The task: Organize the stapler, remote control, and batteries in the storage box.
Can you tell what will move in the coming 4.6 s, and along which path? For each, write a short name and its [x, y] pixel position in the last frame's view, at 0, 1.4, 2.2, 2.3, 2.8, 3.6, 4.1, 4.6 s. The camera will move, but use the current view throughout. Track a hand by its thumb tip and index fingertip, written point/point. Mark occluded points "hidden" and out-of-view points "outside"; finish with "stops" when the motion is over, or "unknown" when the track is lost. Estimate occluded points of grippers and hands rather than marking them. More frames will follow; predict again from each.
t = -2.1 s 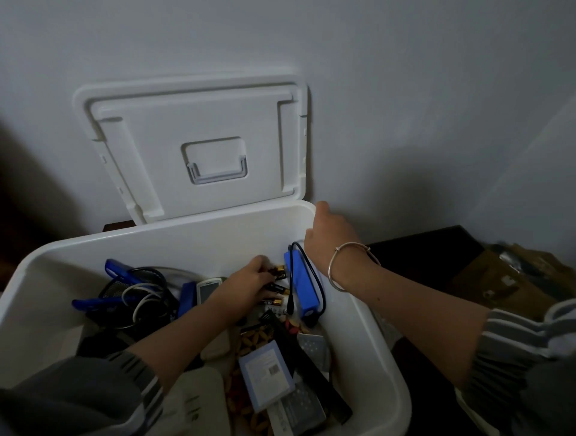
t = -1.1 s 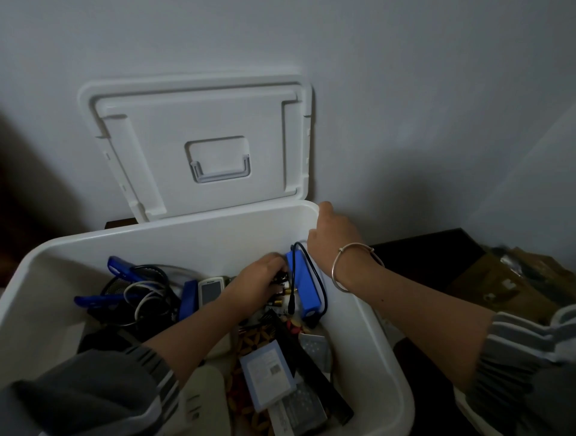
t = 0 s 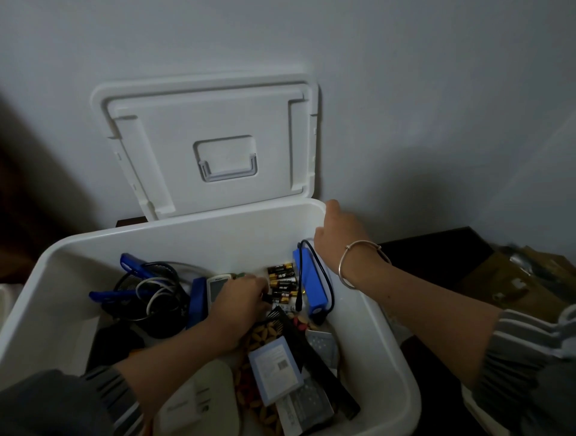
left hand: [270, 297]/[267, 289] [277, 292]/[281, 293] [271, 308]/[263, 308] [264, 310]/[259, 312] [273, 278]/[274, 270] [275, 274]/[280, 267] [262, 273]/[266, 263] [269, 279]/[254, 268]

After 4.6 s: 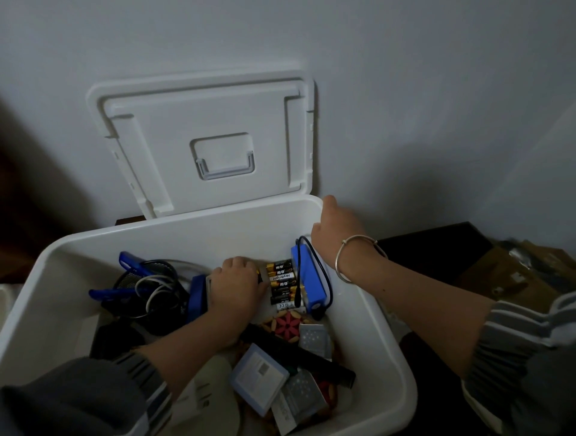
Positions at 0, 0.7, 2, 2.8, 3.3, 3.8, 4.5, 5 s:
light blue box with QR label: [259, 378] [259, 378] [259, 378] [259, 378] [259, 378] [264, 385] [248, 308] [259, 283]
left hand: [267, 275]/[252, 265] [272, 273]/[287, 258] [265, 287]/[262, 281] [258, 291]/[265, 293] [233, 290]/[232, 288] [261, 371]/[263, 332] [259, 335]/[243, 302] [276, 283]/[240, 270]

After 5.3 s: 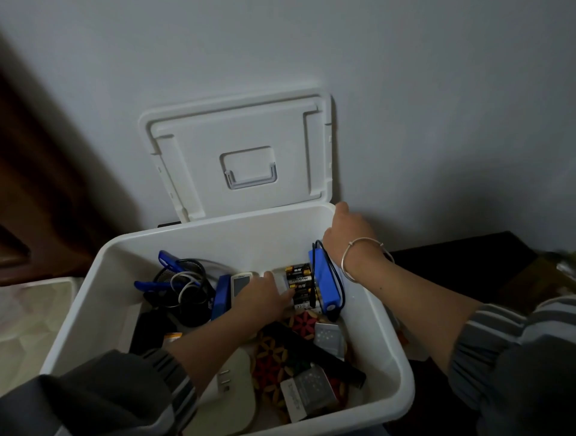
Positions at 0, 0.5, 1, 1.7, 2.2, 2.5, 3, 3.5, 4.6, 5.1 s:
light blue box with QR label: [278, 285] [278, 286] [271, 287] [277, 376] stops
white plug charger: [211, 387] [211, 387] [211, 387] [211, 387] [211, 385] [241, 326] [277, 277] [276, 277] hidden [276, 277]
left hand: [291, 288]/[271, 280] [281, 290]/[264, 273] [264, 270]/[258, 266] [261, 341]/[265, 325] [220, 391]/[226, 357] [248, 335]/[244, 309] [278, 287]/[274, 266] [278, 284]/[273, 268] [283, 288]/[272, 272] [281, 286]/[276, 272]

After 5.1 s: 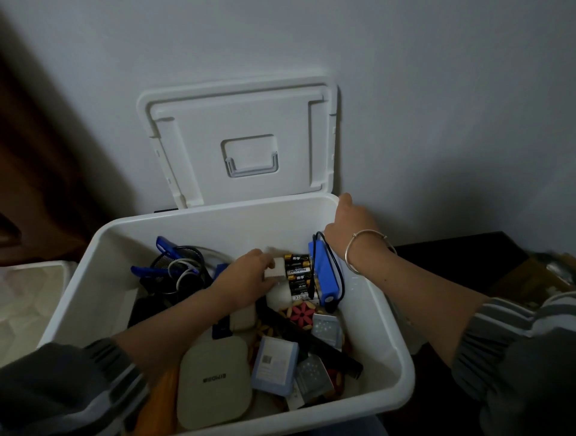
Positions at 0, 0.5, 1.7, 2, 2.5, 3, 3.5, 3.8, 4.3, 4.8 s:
light blue box with QR label: [275, 365] [276, 369] [201, 383] stops
black comb: [311, 340] [311, 340] [299, 322] [252, 348] [250, 362] stops
silver blister pack: [310, 380] [310, 380] [310, 380] [310, 380] [309, 381] [308, 337] [323, 330] [330, 324] [262, 305] [217, 283]
silver blister pack: [327, 330] [327, 330] [327, 330] [327, 330] [327, 330] [327, 330] [333, 340] [337, 325] [280, 290] [220, 266]
left hand: [279, 277]/[274, 263] [274, 387]/[300, 332] [281, 321]/[284, 319] [253, 346]/[251, 340] [308, 389]/[307, 351] [314, 337]/[311, 331] [332, 342]/[318, 312] [331, 328]/[326, 318] [289, 292]/[292, 300] [248, 265]/[245, 275]
right hand: [334, 225]/[340, 205] [334, 225]/[341, 203] [335, 223]/[341, 204] [335, 224]/[340, 204] [334, 224]/[339, 203] [335, 225]/[339, 204] [335, 225]/[340, 203] [335, 225]/[340, 203] [336, 224]/[341, 202] [303, 207]/[305, 190]

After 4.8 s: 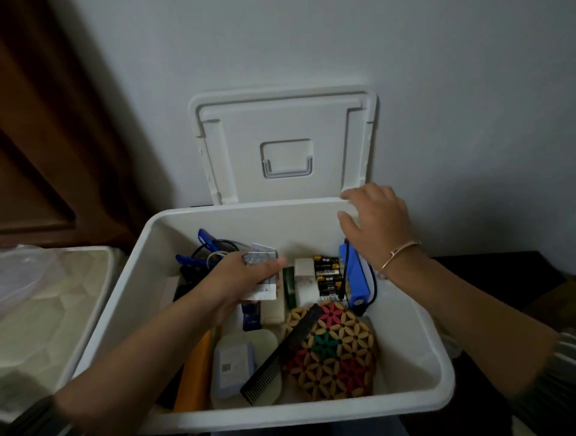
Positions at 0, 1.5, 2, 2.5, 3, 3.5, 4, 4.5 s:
silver blister pack: [260, 274] [270, 255] [268, 256] [287, 287] [238, 313] [224, 316] [273, 290] [304, 291]
silver blister pack: [265, 258] [274, 250] [270, 251] [288, 285] [241, 310] [226, 314] [275, 288] [306, 289]
left hand: [286, 260]/[282, 270] [274, 250]/[276, 253] [267, 246]/[269, 255] [283, 278]/[284, 282] [245, 298]/[242, 306] [219, 304]/[216, 310] [277, 278]/[271, 287] [305, 285]/[298, 284]
right hand: [341, 208]/[342, 193] [279, 245]/[283, 238] [278, 252]/[282, 254] [368, 220]/[390, 206] [370, 218]/[378, 221] stops

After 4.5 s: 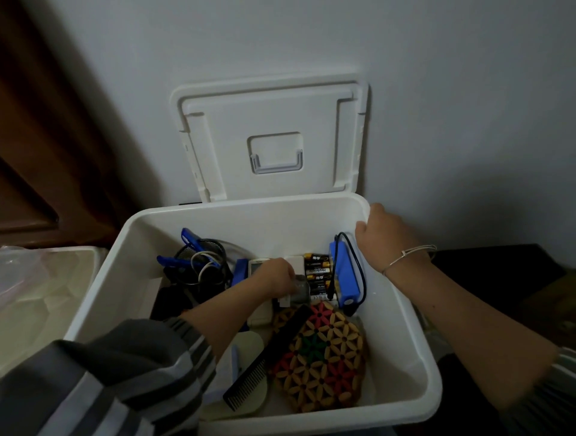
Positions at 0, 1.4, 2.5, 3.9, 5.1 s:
light blue box with QR label: [223, 378] [222, 368] [210, 313] [216, 307] [211, 307]
left hand: [297, 284]/[290, 283] [221, 387]/[229, 341] [214, 300]/[204, 305] [221, 307]/[207, 319] [262, 359]/[252, 348]

